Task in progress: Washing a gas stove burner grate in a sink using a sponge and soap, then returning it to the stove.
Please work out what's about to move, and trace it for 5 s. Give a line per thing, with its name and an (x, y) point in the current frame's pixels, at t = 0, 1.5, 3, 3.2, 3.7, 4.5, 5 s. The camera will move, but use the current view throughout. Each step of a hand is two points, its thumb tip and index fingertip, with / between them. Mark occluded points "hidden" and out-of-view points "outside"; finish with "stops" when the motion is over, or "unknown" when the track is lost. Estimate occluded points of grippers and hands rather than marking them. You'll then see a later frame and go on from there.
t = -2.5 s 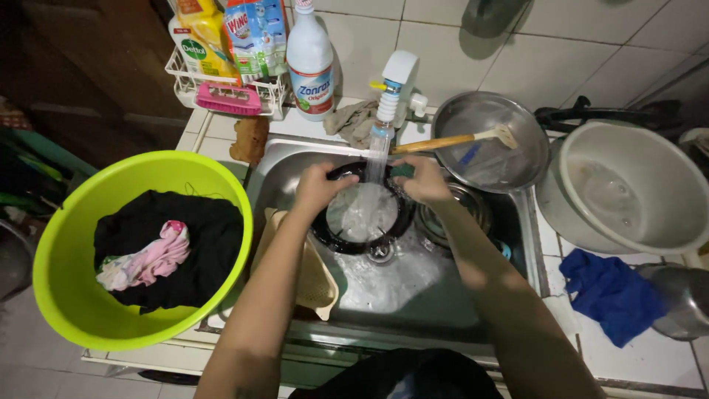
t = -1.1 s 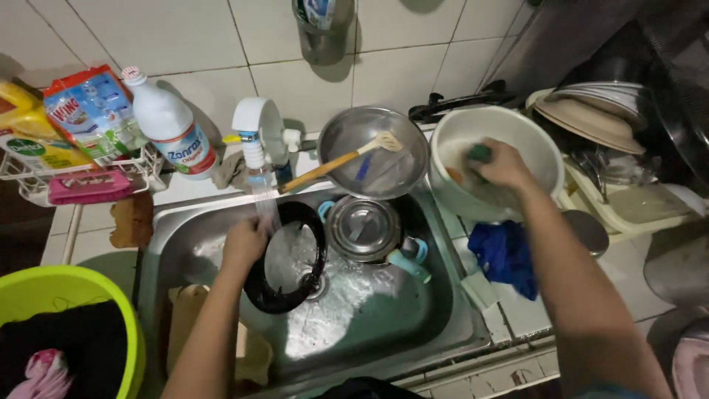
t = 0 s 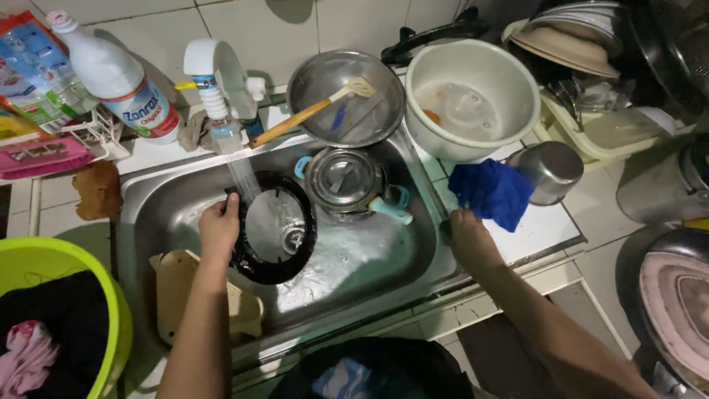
black round burner grate: (271, 228) (277, 238) (282, 242) (280, 242) (276, 239) (285, 241) (287, 242)
green scrubbing sponge: (448, 227) (261, 202) (266, 232) (266, 219) (274, 210) (257, 226) (259, 230)
left hand: (234, 196)/(234, 205) (231, 215)/(244, 226) (239, 215)/(251, 228) (236, 216)/(249, 228) (229, 216)/(242, 225) (239, 218)/(252, 227) (238, 217)/(250, 227)
right hand: (451, 233)/(455, 223) (253, 214)/(258, 204) (260, 234)/(260, 222) (260, 227)/(261, 213) (261, 218)/(262, 204) (262, 241)/(261, 225) (261, 251)/(255, 236)

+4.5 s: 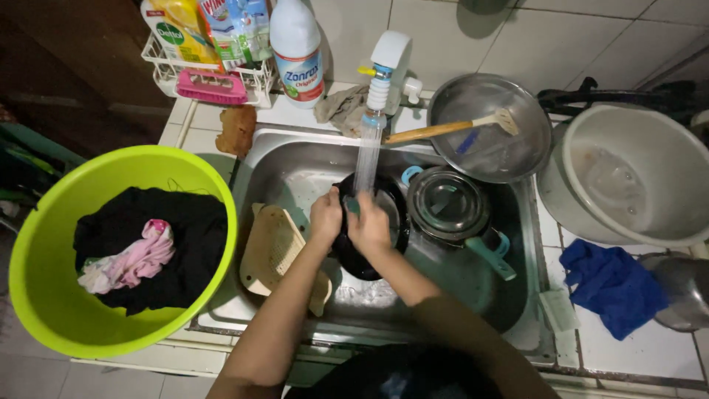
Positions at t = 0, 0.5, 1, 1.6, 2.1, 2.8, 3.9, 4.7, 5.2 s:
black round burner grate: (371, 226) (373, 227) (374, 229) (365, 225) (369, 221) (374, 227) (370, 241) (364, 225) (365, 223)
green scrubbing sponge: (351, 205) (353, 209) (356, 196) (360, 180) (390, 168) (397, 162) (355, 209) (362, 186) (355, 205)
left hand: (336, 192)/(342, 202) (334, 190)/(341, 201) (339, 190)/(340, 200) (341, 178)/(343, 190) (349, 185)/(347, 194) (376, 201)/(353, 186) (354, 229)/(344, 214) (336, 207)/(331, 213) (333, 206)/(334, 213)
right hand: (352, 221)/(356, 205) (349, 230)/(348, 214) (346, 249)/(347, 233) (359, 190)/(368, 186) (383, 176)/(390, 166) (377, 170)/(385, 161) (364, 212)/(352, 199) (371, 190)/(354, 179) (365, 208)/(350, 193)

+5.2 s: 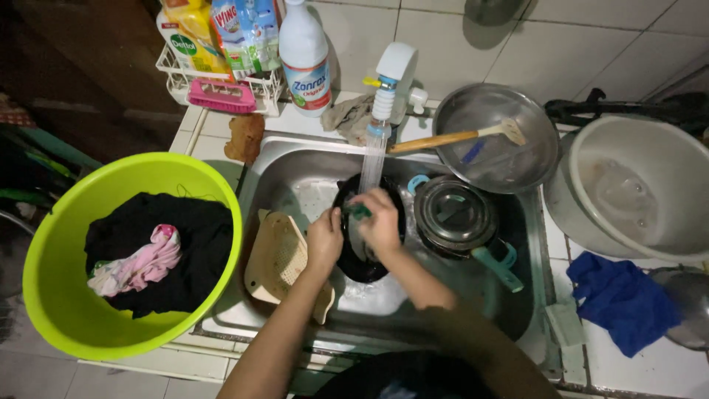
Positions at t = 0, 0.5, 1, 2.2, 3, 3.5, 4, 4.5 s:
black round burner grate: (369, 228) (373, 230) (378, 231) (382, 215) (394, 238) (378, 242) stops
green scrubbing sponge: (359, 211) (362, 210) (361, 230) (407, 219) (584, 322) (449, 238) (373, 235) (383, 208)
left hand: (338, 211)/(339, 219) (339, 208)/(343, 218) (342, 208)/(346, 217) (365, 176)/(353, 168) (368, 207)/(363, 215) (347, 212)/(343, 220) (345, 201)/(340, 199) (345, 206)/(348, 210)
right hand: (369, 213)/(354, 199) (368, 218)/(356, 206) (363, 223)/(354, 219) (397, 223)/(412, 191) (576, 321)/(589, 317) (467, 235)/(462, 223) (359, 233)/(370, 222) (373, 217)/(377, 202)

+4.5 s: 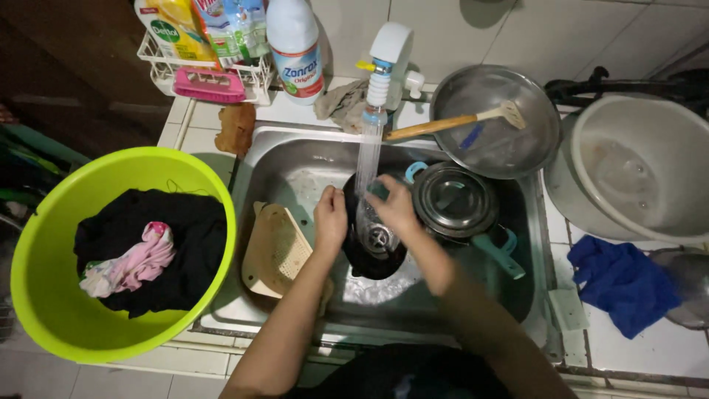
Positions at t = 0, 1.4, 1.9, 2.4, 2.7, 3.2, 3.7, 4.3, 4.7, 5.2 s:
black round burner grate: (373, 225) (375, 226) (374, 227) (375, 221) (374, 223) (375, 224) (365, 209) (375, 210) (388, 216) (371, 214)
green scrubbing sponge: (377, 191) (373, 220) (372, 194) (378, 180) (363, 196) (369, 183) (392, 162) (402, 170) (424, 177) (381, 160)
left hand: (339, 188)/(342, 193) (340, 190)/(342, 197) (340, 188)/(342, 195) (339, 185)/(341, 193) (336, 185)/(338, 192) (337, 187)/(341, 193) (342, 187)/(330, 195) (362, 177)/(350, 169) (402, 173)/(387, 172) (354, 169)/(345, 176)
right hand: (367, 199)/(371, 184) (354, 220)/(364, 212) (361, 198)/(365, 193) (372, 192)/(370, 178) (359, 207)/(357, 197) (366, 193)/(362, 179) (383, 171)/(389, 154) (393, 177)/(403, 170) (412, 188)/(423, 183) (370, 166)/(379, 149)

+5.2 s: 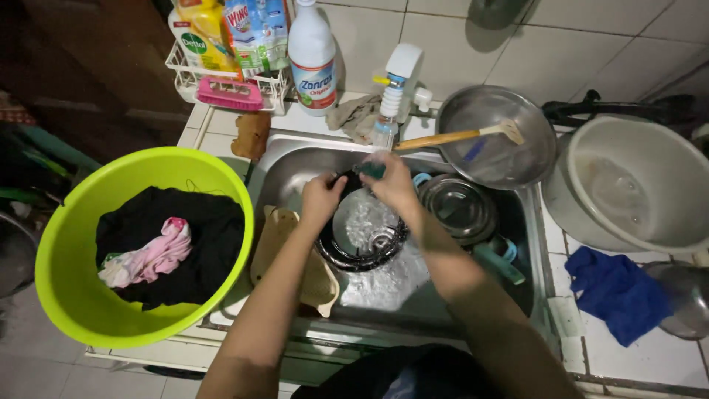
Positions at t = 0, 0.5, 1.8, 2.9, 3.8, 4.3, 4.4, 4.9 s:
black round burner grate: (362, 222) (352, 211) (370, 230) (362, 228) (364, 229) (366, 228) stops
green scrubbing sponge: (371, 170) (404, 232) (372, 200) (374, 187) (379, 189) (385, 190) (379, 196) (361, 209)
left hand: (345, 178)/(336, 185) (342, 175)/(324, 179) (335, 190)/(349, 202) (330, 193)/(346, 220) (329, 199)/(341, 216) stops
right hand: (360, 176)/(369, 159) (400, 236)/(405, 229) (373, 213)/(371, 191) (371, 191)/(365, 176) (368, 199)/(364, 185) (377, 199)/(379, 182) (372, 206)/(371, 187) (364, 215)/(356, 200)

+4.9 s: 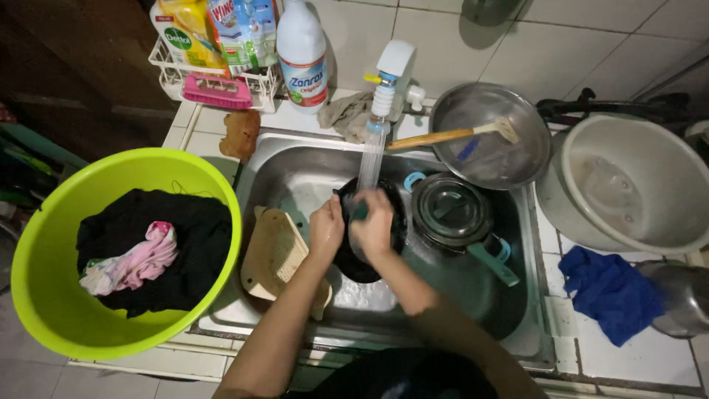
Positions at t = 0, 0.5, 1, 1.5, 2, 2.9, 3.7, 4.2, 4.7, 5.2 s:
black round burner grate: (368, 229) (366, 228) (367, 229) (366, 228) (369, 216) (378, 208) (406, 213) (408, 219) (405, 217) (358, 215)
green scrubbing sponge: (359, 209) (373, 195) (360, 200) (362, 194) (394, 164) (449, 208) (468, 239) (473, 246) (456, 266) (412, 281)
left hand: (333, 198)/(340, 213) (335, 201)/(340, 217) (334, 203)/(339, 220) (335, 202)/(338, 217) (367, 175)/(353, 179) (333, 185)/(336, 206) (359, 181)/(357, 189) (368, 184)/(367, 188) (358, 162)/(363, 173) (336, 197)/(332, 183)
right hand: (362, 216)/(354, 201) (371, 204)/(366, 190) (361, 206)/(360, 194) (366, 204)/(363, 187) (385, 179)/(383, 165) (428, 211)/(440, 212) (455, 233)/(464, 229) (459, 241)/(464, 248) (448, 268)/(461, 257) (407, 290)/(404, 270)

